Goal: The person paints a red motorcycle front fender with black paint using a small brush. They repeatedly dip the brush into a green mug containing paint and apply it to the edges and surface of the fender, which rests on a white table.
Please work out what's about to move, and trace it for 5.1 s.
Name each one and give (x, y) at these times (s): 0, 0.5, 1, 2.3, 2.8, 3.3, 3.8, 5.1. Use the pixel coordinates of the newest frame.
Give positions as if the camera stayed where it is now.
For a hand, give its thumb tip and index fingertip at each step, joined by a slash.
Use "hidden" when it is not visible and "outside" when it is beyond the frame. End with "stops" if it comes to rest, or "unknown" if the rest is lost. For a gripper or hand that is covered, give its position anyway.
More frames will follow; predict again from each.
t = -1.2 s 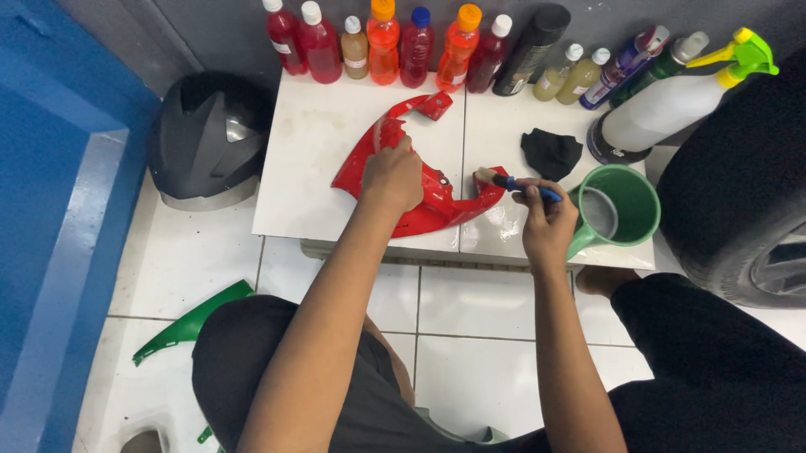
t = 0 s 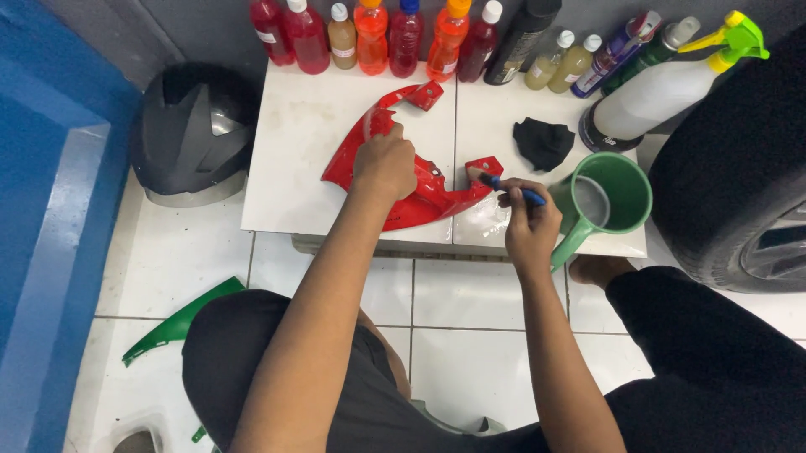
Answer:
small blue-handled brush: (505, 187) (540, 193) (506, 194) (487, 204) (484, 205) (503, 202) (515, 199) (514, 198)
right hand: (516, 185)/(510, 186) (560, 191)/(553, 190) (519, 193)/(512, 194) (501, 202)/(491, 202) (493, 204)/(486, 205) (515, 199)/(506, 200) (526, 196)/(516, 196) (526, 191)/(517, 192)

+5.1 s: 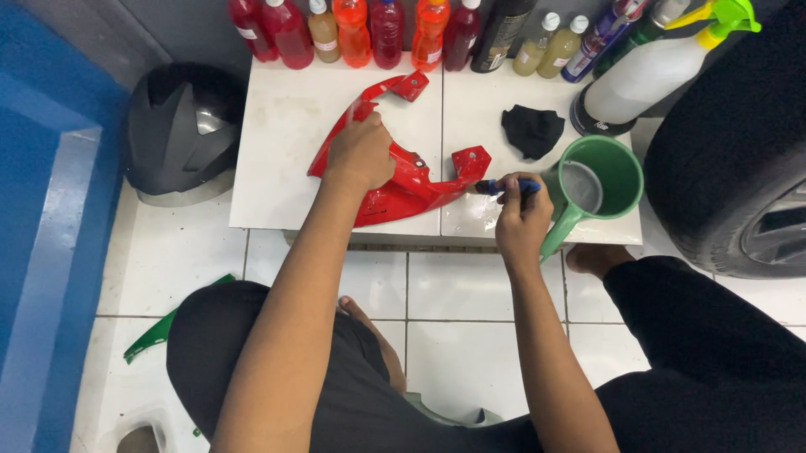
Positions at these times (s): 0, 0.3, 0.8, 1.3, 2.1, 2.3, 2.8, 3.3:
small blue-handled brush: (502, 187) (482, 186) (482, 187) (488, 185) (502, 184) (478, 191) (466, 192) (456, 197)
right hand: (515, 180)/(505, 182) (500, 174)/(491, 179) (499, 174)/(490, 180) (504, 174)/(495, 179) (512, 179)/(502, 181) (488, 182)/(479, 186) (480, 183)/(470, 187) (471, 188)/(461, 192)

